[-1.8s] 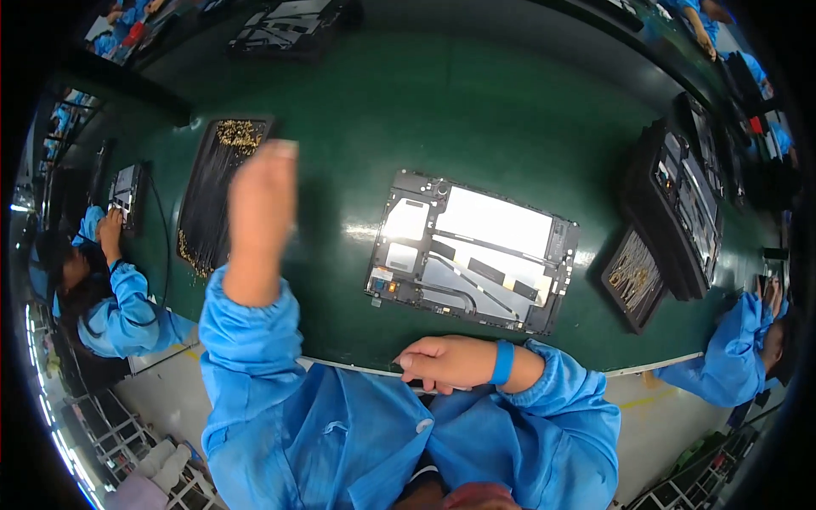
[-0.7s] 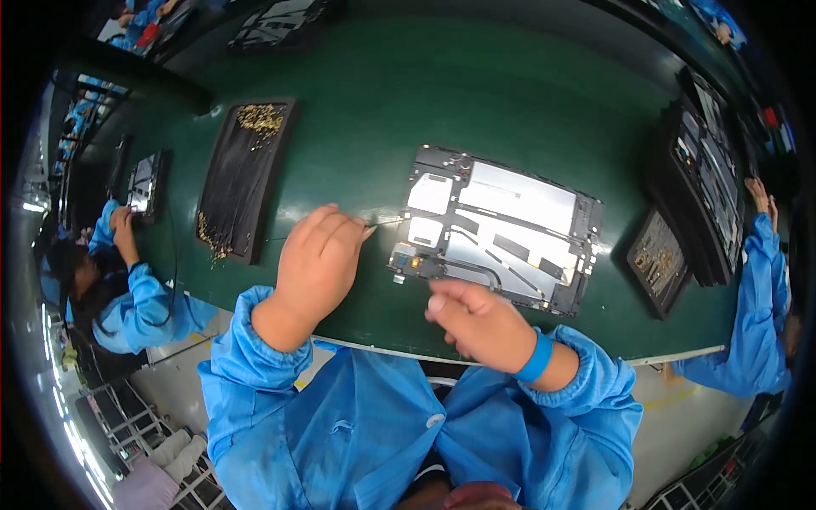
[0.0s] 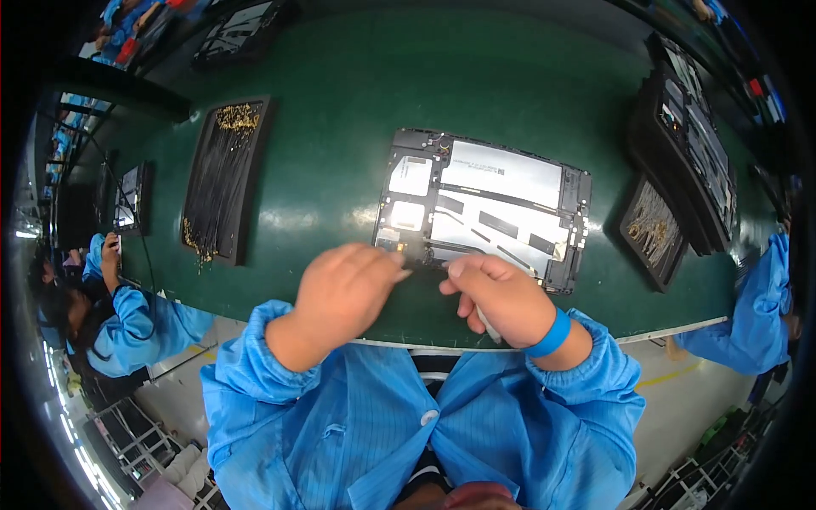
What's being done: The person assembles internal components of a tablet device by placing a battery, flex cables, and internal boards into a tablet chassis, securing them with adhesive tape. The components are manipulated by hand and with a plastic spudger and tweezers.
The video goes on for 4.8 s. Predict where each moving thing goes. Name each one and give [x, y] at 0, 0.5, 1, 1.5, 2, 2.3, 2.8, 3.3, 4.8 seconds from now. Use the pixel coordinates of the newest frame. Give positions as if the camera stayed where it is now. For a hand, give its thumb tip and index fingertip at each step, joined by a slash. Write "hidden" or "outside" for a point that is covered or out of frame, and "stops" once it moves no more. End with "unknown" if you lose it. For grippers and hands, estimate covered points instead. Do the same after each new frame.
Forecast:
tweezers with white wrapped grip: [485, 319] [497, 313] [484, 267] [476, 260] [466, 263] [447, 281] [481, 238] [480, 241] hidden
thin black cable with gold connectors: [344, 255] [340, 282] [342, 278] [343, 276] [343, 276] [343, 276] [360, 248] hidden hidden
left hand: [388, 276]/[396, 260] [426, 291]/[433, 275] [428, 277]/[433, 263] [429, 278]/[435, 263] [427, 278]/[433, 264] [421, 278]/[425, 264] [370, 243]/[379, 255] [415, 318]/[416, 306] [377, 247]/[390, 265]
right hand: [456, 268]/[442, 277] [475, 269]/[459, 275] [501, 231]/[482, 228] [499, 241]/[486, 230] [475, 245]/[469, 238] [420, 274]/[431, 261] [509, 196]/[492, 194] [507, 200]/[486, 216] [654, 217]/[660, 217]

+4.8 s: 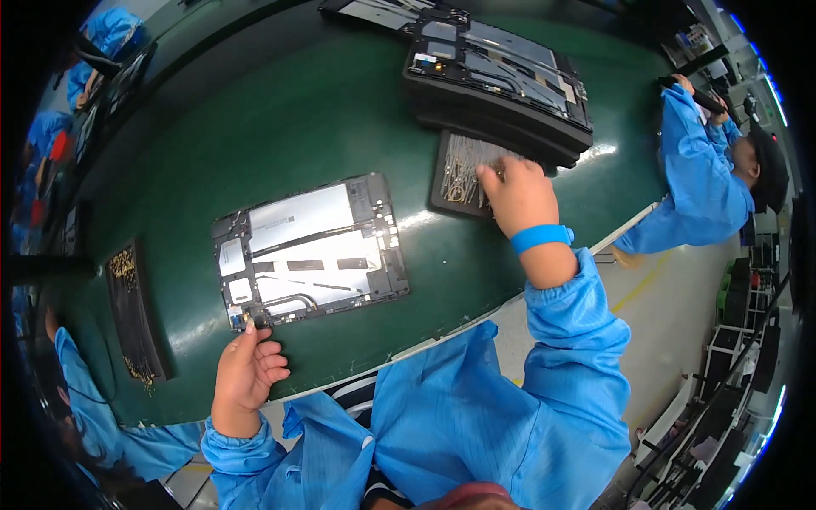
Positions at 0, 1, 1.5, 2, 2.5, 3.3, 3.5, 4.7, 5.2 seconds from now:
tweezers with white wrapped grip: hidden [394, 338] [409, 288] [377, 289] [370, 289] stops
thin gray cable with gold connectors: hidden [336, 343] [289, 279] stops
left hand: [247, 324]/[267, 333] [356, 357]/[353, 338] [347, 310]/[347, 297] [347, 315]/[346, 300] [344, 316]/[345, 300] [347, 313]/[346, 298] stops
right hand: [484, 164]/[498, 158] [367, 350]/[363, 349] [412, 243]/[407, 231] [389, 269]/[388, 246] [380, 271]/[378, 250] [378, 272]/[381, 249] [377, 273]/[380, 253] stops

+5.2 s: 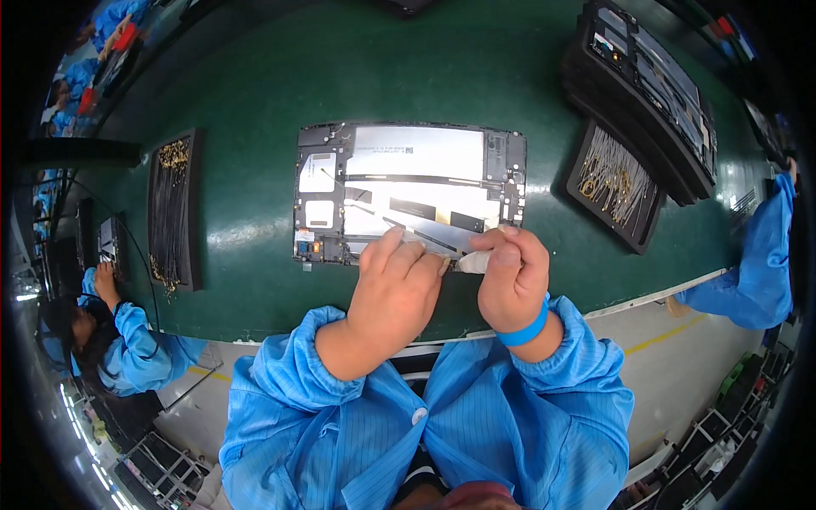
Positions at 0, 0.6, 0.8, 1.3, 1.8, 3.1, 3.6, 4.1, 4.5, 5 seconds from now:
open tablet chassis on black foam pad: [411, 194] [411, 194] [411, 194] [411, 194] [411, 194] [411, 194] [411, 194] [402, 106] outside outside
open tablet chassis on black foam pad: [411, 4] [411, 4] [411, 4] [411, 4] [411, 4] [411, 4] [411, 4] [411, 4] [411, 4] [241, 1]
tweezers with white wrapped grip: [476, 261] [481, 258] [479, 260] [465, 267] [477, 254] hidden [544, 291] [521, 210] [473, 188] [456, 179]
left hand: [436, 271]/[437, 257] [437, 271]/[438, 257] [436, 271]/[438, 257] [434, 275]/[438, 256] [432, 274]/[438, 255] [423, 281]/[430, 264] [283, 189]/[277, 182] [249, 117]/[254, 120] [204, 44]/[219, 77] [214, 49]/[221, 52]
right hand: [491, 251]/[497, 229] [502, 247]/[510, 225] [500, 247]/[508, 225] [466, 264]/[476, 245] [476, 243]/[481, 227] [433, 265]/[442, 251] [545, 229]/[541, 221] [505, 118]/[495, 146] [481, 130]/[481, 128] [464, 147]/[464, 130]

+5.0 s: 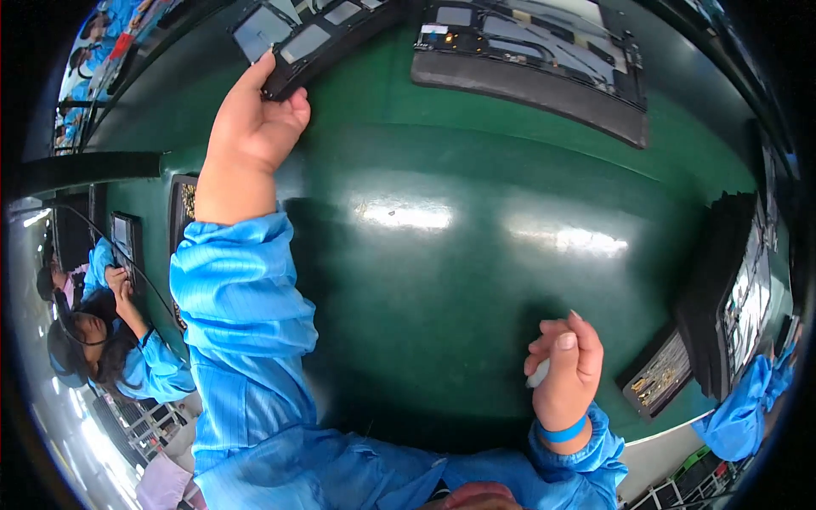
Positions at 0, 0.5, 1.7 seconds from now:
open tablet chassis on black foam pad: [312, 28] [389, 309] [452, 373]
tweezers with white wrapped grip: [541, 372] hidden [374, 441]
left hand: [263, 57]/[273, 60] [411, 411]/[421, 416] [471, 351]/[472, 317]
right hand: [562, 341]/[568, 311] [411, 453]/[410, 438] [374, 460]/[375, 435]

